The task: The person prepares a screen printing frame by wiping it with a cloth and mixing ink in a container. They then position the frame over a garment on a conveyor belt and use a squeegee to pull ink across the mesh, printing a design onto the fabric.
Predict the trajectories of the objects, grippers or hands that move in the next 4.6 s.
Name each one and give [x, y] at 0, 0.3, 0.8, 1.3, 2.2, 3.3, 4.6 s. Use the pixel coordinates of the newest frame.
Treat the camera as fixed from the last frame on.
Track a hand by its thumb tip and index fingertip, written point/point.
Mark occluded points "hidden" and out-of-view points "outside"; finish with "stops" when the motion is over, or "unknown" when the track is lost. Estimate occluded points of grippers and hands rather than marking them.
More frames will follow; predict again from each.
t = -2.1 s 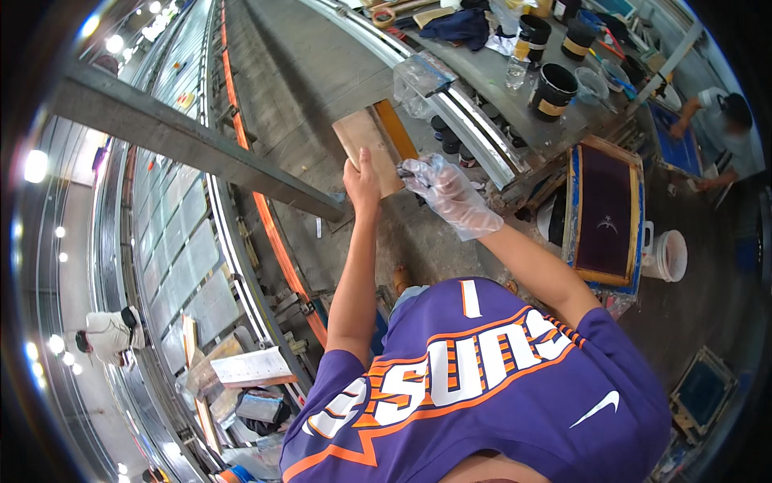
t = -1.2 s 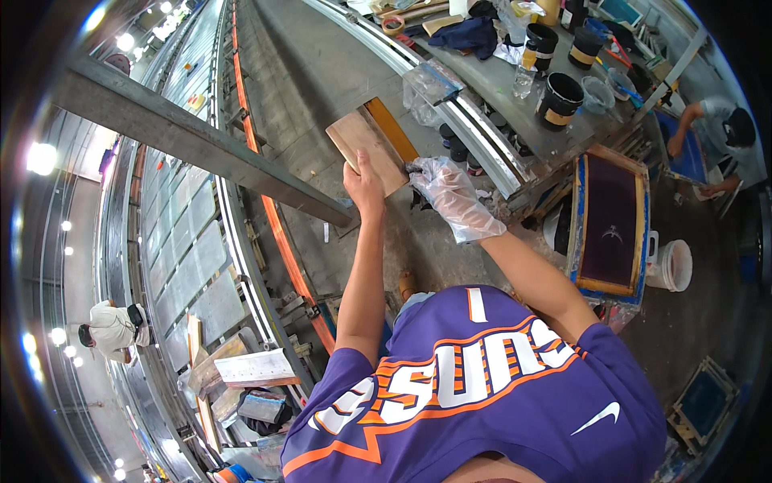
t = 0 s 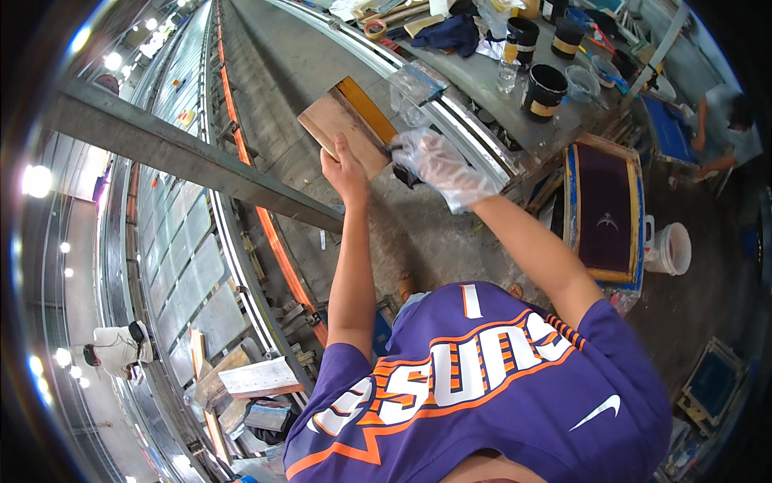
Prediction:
wooden squeegee with amber blade: [350, 127] [349, 123] [371, 163] [363, 172] [416, 171] [377, 175] [364, 187]
ink-stained grey rag: [407, 167] [432, 169] [422, 131] [400, 153] [455, 169] [454, 155] [402, 193]
left hand: [339, 133]/[346, 141] [338, 132]/[342, 142] [362, 168]/[356, 180] [352, 175]/[346, 177] [388, 177]/[405, 157] [357, 184]/[370, 184] [348, 193]/[361, 201]
right hand: [394, 156]/[397, 145] [424, 153]/[423, 147] [417, 113]/[402, 107] [395, 133]/[389, 128] [446, 169]/[432, 157] [452, 155]/[450, 136] [405, 192]/[389, 178]

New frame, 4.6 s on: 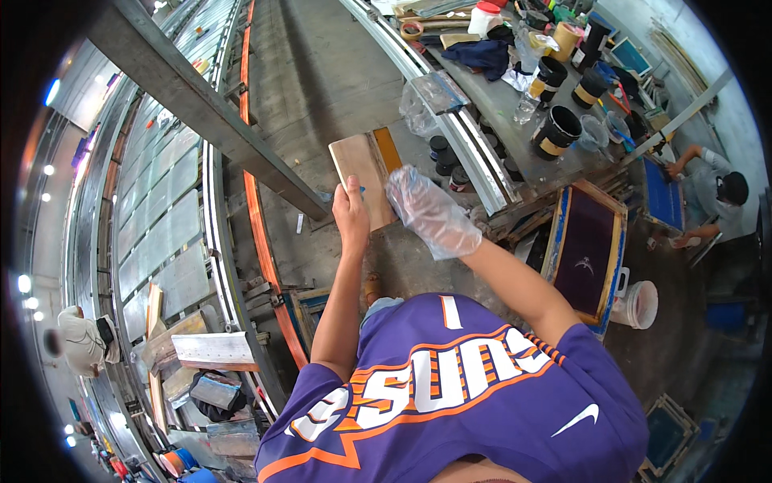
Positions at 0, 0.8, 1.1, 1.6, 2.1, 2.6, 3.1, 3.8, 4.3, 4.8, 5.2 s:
wooden squeegee with amber blade: [367, 176] [346, 163] [364, 174] [357, 179] [348, 166] [337, 146] [343, 133] [404, 202] [399, 196] [375, 172] [390, 191]
ink-stained grey rag: [401, 191] [386, 170] [387, 147] [370, 130] [375, 156] [384, 179] [453, 169] [459, 148] [429, 162] [410, 201] [405, 153]
left hand: [350, 177]/[360, 190] [331, 168]/[341, 173] [348, 177]/[353, 185] [339, 179]/[347, 183] [335, 174]/[343, 177] [318, 156]/[329, 166] [321, 140]/[330, 148] [384, 197]/[393, 204] [384, 191]/[387, 205] [360, 167]/[365, 184] [374, 184]/[377, 194]
right hand: [403, 191]/[391, 173] [380, 180]/[384, 166] [384, 153]/[383, 142] [367, 141]/[368, 132] [367, 150]/[374, 152] [380, 177]/[378, 175] [470, 145]/[460, 139] [474, 133]/[461, 120] [418, 160]/[421, 146] [407, 194]/[403, 183] [406, 153]/[401, 142]

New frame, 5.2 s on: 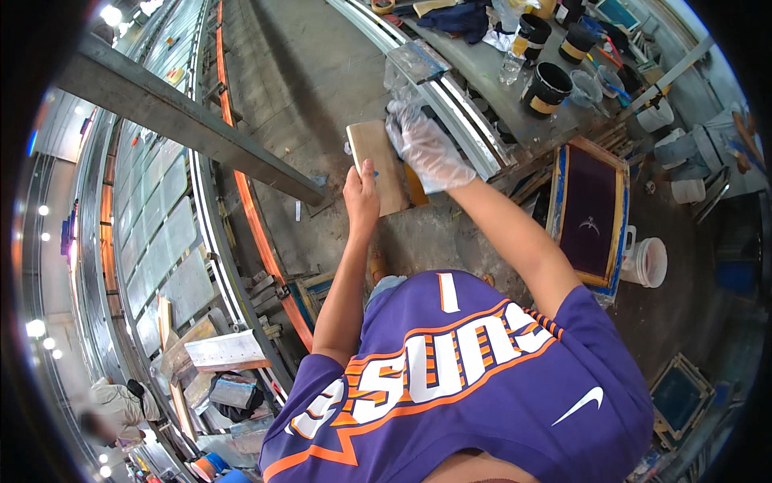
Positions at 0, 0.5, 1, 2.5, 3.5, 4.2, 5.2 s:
wooden squeegee with amber blade: [385, 167] [364, 128] [376, 128] [392, 114] [377, 209] [386, 230] [387, 171]
ink-stained grey rag: [397, 127] [412, 171] [435, 149] [457, 174] [562, 395] [595, 300] hidden
left hand: [367, 161]/[372, 171] [341, 132]/[355, 140] [354, 132]/[362, 133] [362, 116]/[373, 121] [358, 187]/[358, 203] [386, 206]/[373, 219] [353, 162]/[351, 174]
right hand: [398, 126]/[392, 116] [415, 166]/[410, 152] [432, 131]/[438, 127] [447, 162]/[444, 161] [573, 401]/[573, 401] [602, 297]/[602, 298] [500, 393]/[495, 393]

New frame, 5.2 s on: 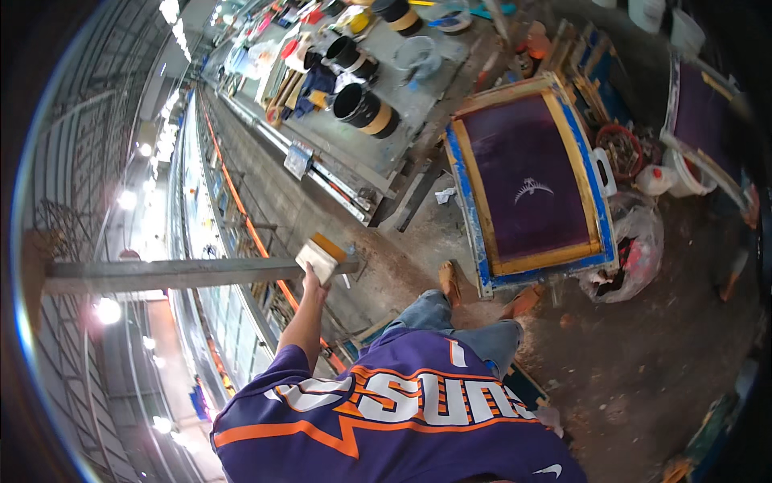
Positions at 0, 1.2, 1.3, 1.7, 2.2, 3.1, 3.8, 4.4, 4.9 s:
wooden squeegee with amber blade: [321, 257] [327, 184] stops
navy blue cloth: [318, 82] [318, 82] [318, 82] [318, 82] [318, 82] [318, 82] [285, 64] [381, 315] [498, 368]
left hand: [306, 259]/[317, 264] [390, 249]/[396, 254] [393, 251]/[400, 255] [350, 226]/[368, 224] [314, 186]/[322, 184] [282, 52]/[288, 44] [276, 59]/[280, 58] [343, 304]/[348, 304] [487, 280]/[497, 278]
right hand: [540, 399]/[543, 396] [490, 335]/[498, 301] [481, 329]/[480, 279] [344, 242]/[315, 208] [309, 190]/[279, 175] [319, 201]/[318, 184] [358, 301]/[366, 286] [396, 329]/[414, 315] [511, 381]/[513, 346]

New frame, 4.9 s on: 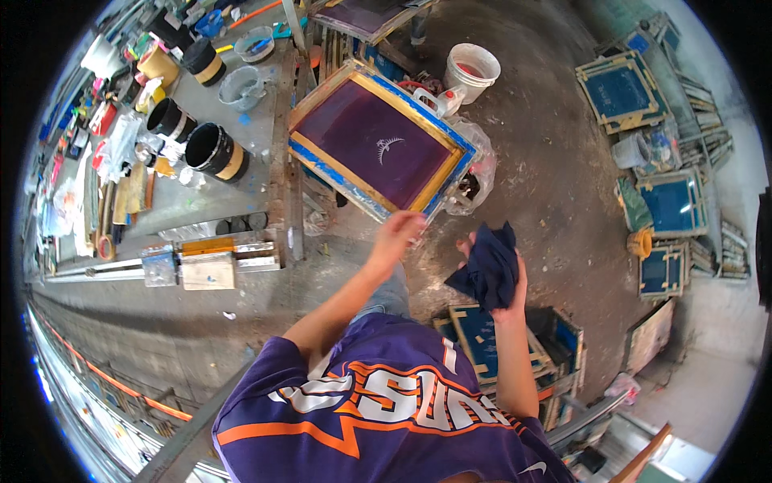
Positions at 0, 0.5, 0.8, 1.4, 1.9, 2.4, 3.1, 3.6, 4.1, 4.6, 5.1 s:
navy blue cloth: [489, 267] [421, 136] [388, 180] [380, 122] [370, 170] [340, 175] [390, 201] [414, 205] hidden hidden hidden
left hand: [419, 221]/[421, 218] [333, 179]/[321, 190] [329, 178]/[319, 186] [326, 175]/[317, 186] [323, 181]/[322, 191] [324, 187]/[318, 193] [322, 190]/[309, 196] [321, 183]/[305, 192] [317, 184]/[306, 196] [317, 185]/[313, 197] [317, 182]/[302, 189]
right hand: [515, 246]/[488, 232] [416, 141]/[415, 120] [393, 185]/[374, 180] [366, 132]/[349, 123] [368, 176]/[352, 163] [349, 178]/[331, 168] [396, 191]/[377, 175] [433, 182]/[413, 175] [476, 193]/[473, 194] [469, 197]/[468, 193] [464, 186]/[464, 181]

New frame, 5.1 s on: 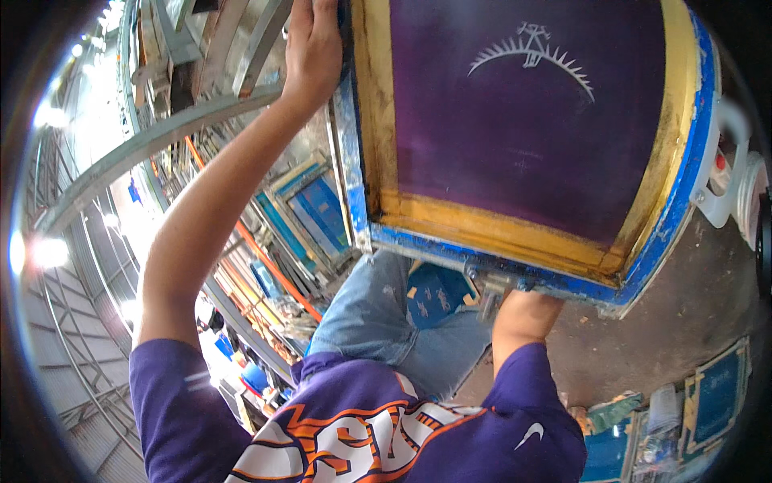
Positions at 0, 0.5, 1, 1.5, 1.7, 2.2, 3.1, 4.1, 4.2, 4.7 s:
navy blue cloth: hidden [718, 293] [593, 91] [574, 169] [577, 190] hidden hidden hidden hidden hidden
left hand: outside outside outside outside [382, 140]/[455, 123] unknown
right hand: [584, 237]/[598, 227] [713, 328]/[736, 308] [582, 47]/[607, 7] [547, 233]/[609, 223] [422, 328]/[514, 302] [381, 324]/[396, 283] [394, 344]/[397, 342] unknown

